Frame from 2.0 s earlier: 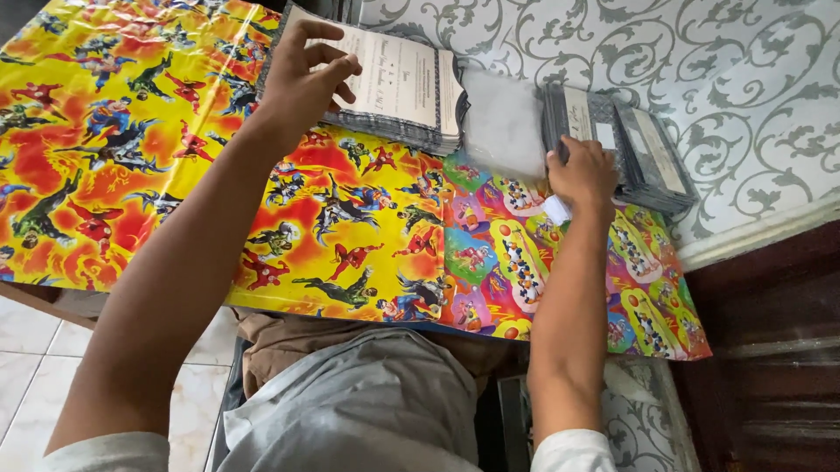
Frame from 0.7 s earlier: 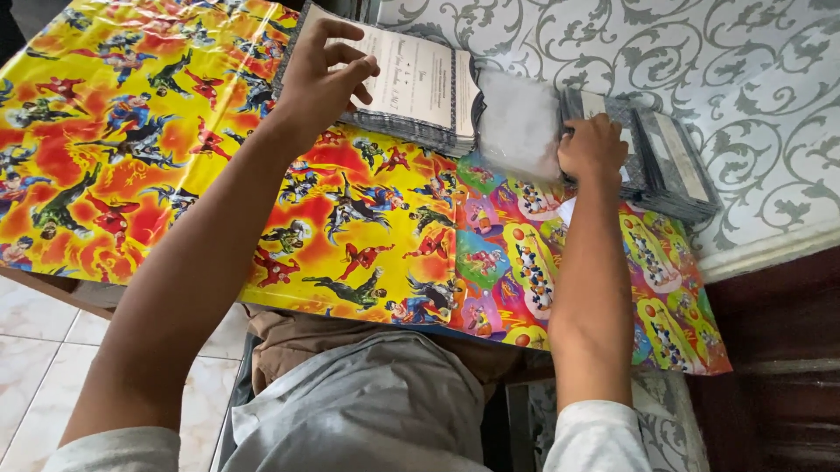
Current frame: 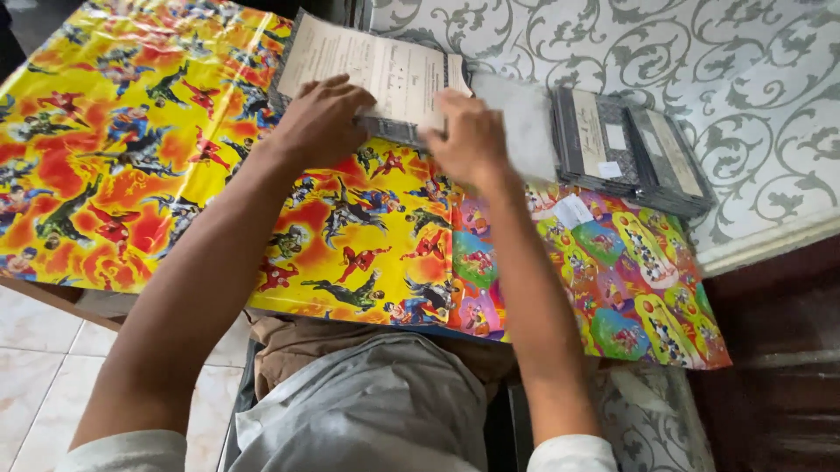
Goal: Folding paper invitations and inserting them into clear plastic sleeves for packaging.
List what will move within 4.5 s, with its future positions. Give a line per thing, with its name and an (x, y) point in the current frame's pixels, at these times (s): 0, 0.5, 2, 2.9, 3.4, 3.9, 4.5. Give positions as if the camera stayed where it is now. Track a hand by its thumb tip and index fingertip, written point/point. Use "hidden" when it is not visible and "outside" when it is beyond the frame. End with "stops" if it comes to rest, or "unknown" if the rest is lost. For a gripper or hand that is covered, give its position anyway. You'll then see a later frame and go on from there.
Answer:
cream paper invitation with dark patterned border: (371, 76) (380, 82) (390, 135) (410, 137) (412, 141) (427, 118) (416, 129)
left hand: (368, 127)/(375, 102) (374, 128)/(381, 120) (364, 121)/(326, 90) (362, 109)/(373, 81) (360, 127)/(374, 115) (336, 131)/(358, 136) (352, 144)/(348, 121)
right hand: (421, 132)/(435, 98) (423, 138)/(422, 122) (481, 151)/(458, 127) (491, 159)/(469, 124) (485, 172)/(467, 153) (479, 151)/(476, 171) (475, 176)/(481, 158)

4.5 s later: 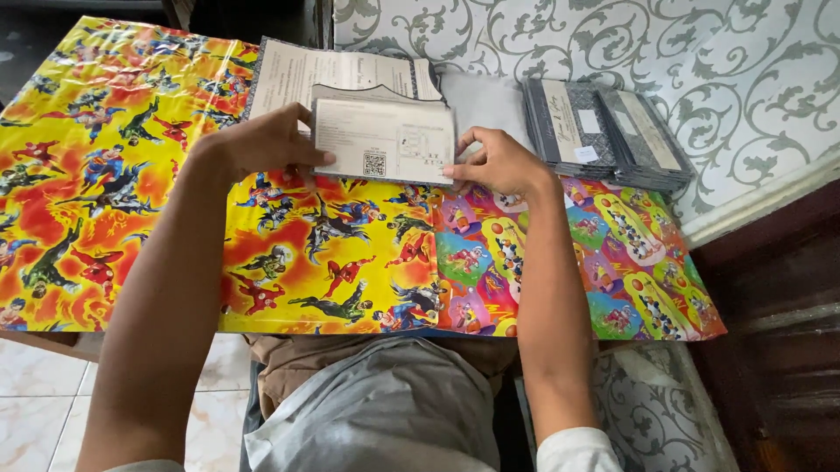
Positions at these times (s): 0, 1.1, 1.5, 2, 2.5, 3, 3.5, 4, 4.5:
cream paper invitation with dark patterned border: (383, 136) (386, 162) (386, 163) (385, 156) stops
left hand: (325, 158)/(319, 135) (324, 171)/(289, 185) (330, 187)/(309, 193) (331, 187)/(335, 157) (327, 197)/(334, 164) (325, 202)/(327, 182) (321, 216)/(350, 178) stops
right hand: (450, 176)/(455, 157) (452, 186)/(460, 170) (453, 188)/(460, 173) (452, 186)/(463, 172) (380, 189)/(389, 185) (362, 200)/(371, 201) (353, 205)/(367, 201) (346, 203)/(362, 197) (418, 216)/(434, 206)

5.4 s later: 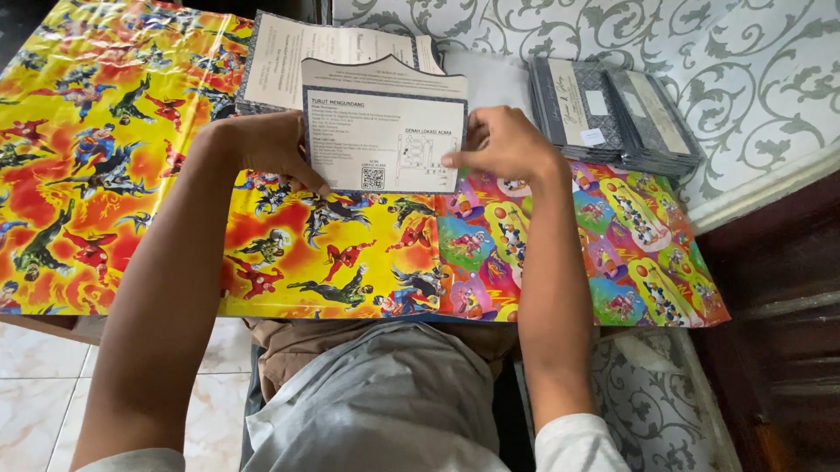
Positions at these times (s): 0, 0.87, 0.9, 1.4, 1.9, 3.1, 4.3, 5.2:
cream paper invitation with dark patterned border: (383, 131) (378, 126) (378, 126) (382, 125) (381, 127) (381, 126) (385, 136) (388, 184)
left hand: (316, 193)/(344, 147) (323, 187)/(344, 141) (324, 187)/(344, 141) (326, 188)/(350, 146) (323, 189)/(348, 149) (323, 190)/(346, 145) (325, 194)/(353, 147) (330, 151)/(338, 134)
right hand: (444, 165)/(461, 149) (375, 174)/(396, 167) (367, 178)/(388, 171) (349, 187)/(374, 180) (350, 186)/(370, 179) (351, 190)/(384, 186) (442, 126)/(475, 86) (439, 155)/(436, 138)

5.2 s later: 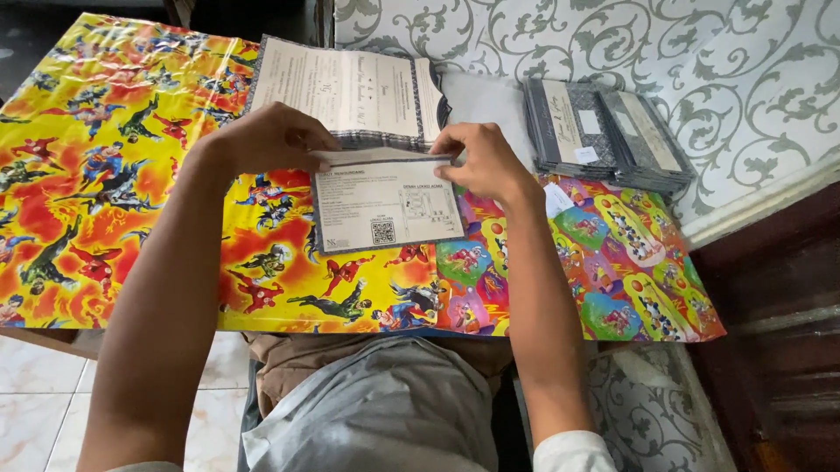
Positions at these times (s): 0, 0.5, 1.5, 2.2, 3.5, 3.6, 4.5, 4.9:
cream paper invitation with dark patterned border: (387, 201) (385, 210) (374, 224) (379, 215) (377, 212) (378, 213) (378, 211) (388, 210)
left hand: (331, 169)/(339, 152) (339, 176)/(342, 161) (333, 185)/(343, 172) (335, 174)/(349, 163) (322, 167)/(332, 161) (327, 169)/(333, 162) (328, 168)/(328, 164) (329, 168)/(326, 167)
right hand: (437, 173)/(434, 156) (443, 182)/(442, 179) (380, 182)/(382, 187) (389, 181)/(370, 177) (381, 183)/(353, 175) (382, 184)/(352, 174) (382, 181)/(353, 176) (410, 180)/(391, 182)

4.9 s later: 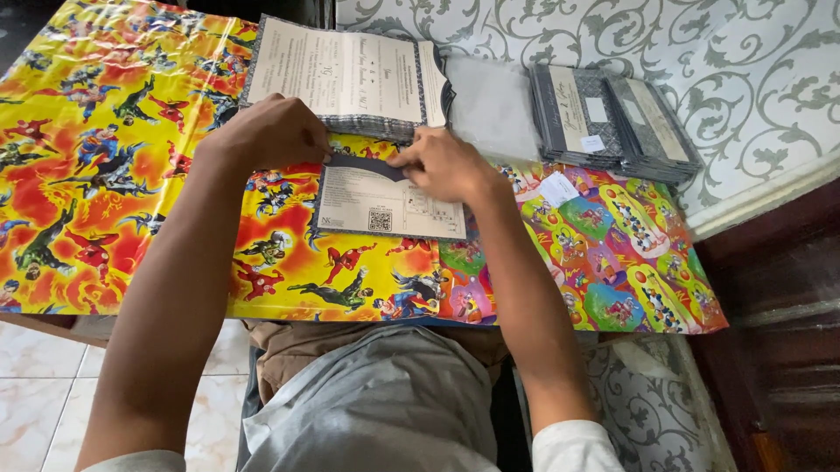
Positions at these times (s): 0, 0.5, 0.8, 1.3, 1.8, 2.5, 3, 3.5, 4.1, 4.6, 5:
cream paper invitation with dark patterned border: (391, 198) (391, 198) (391, 199) (392, 198) (377, 202) (375, 208) (392, 200) stops
left hand: (331, 154)/(328, 153) (330, 156)/(326, 159) (331, 155)/(328, 156) (333, 154)/(325, 157) (329, 152)/(315, 159) (319, 151)/(324, 160) (313, 151)/(320, 165) (329, 157)/(323, 159) (316, 153)/(310, 159) (329, 161)/(317, 159) (337, 159)/(334, 152)
right hand: (414, 167)/(394, 169) (453, 178)/(443, 178) (458, 177)/(448, 175) (414, 151)/(400, 150) (362, 167)/(347, 160) (357, 171)/(340, 149) (406, 169)/(385, 162) (473, 173)/(458, 182) (436, 178)/(437, 171) (438, 184)/(435, 170) (435, 176)/(433, 159)

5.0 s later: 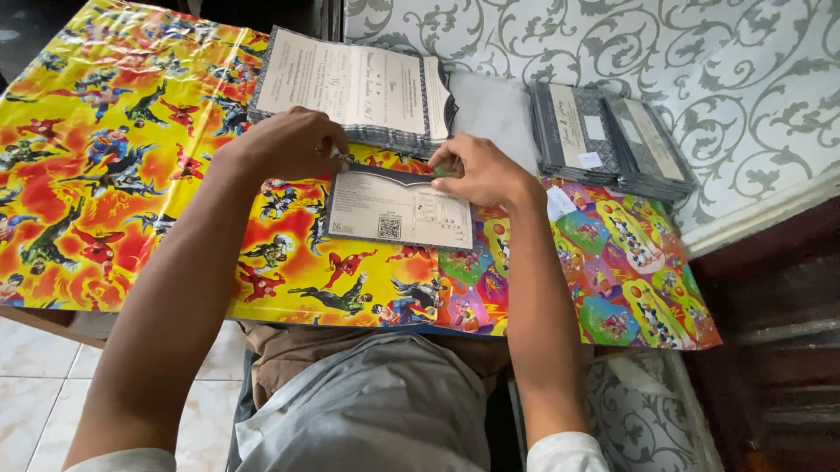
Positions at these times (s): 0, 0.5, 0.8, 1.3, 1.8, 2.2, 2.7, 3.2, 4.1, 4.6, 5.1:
cream paper invitation with dark patterned border: (399, 207) (397, 211) (408, 167) (395, 162) (386, 187) (382, 186) (389, 185) (398, 188) (398, 188) (392, 185) (388, 185)
left hand: (341, 166)/(339, 159) (351, 169)/(349, 166) (354, 130)/(350, 108) (343, 167)/(353, 163) (333, 224)/(343, 206) (320, 209)/(324, 197) (325, 210)/(324, 202) (330, 214)/(329, 200) stops
right hand: (436, 185)/(435, 169) (429, 194)/(430, 183) (435, 151)/(443, 137) (444, 172)/(438, 171) (416, 234)/(418, 215) (401, 221)/(409, 215) (333, 211)/(353, 208) (336, 218)/(355, 209) (458, 232)/(463, 207) (334, 212)/(364, 207) (332, 214)/(357, 209)

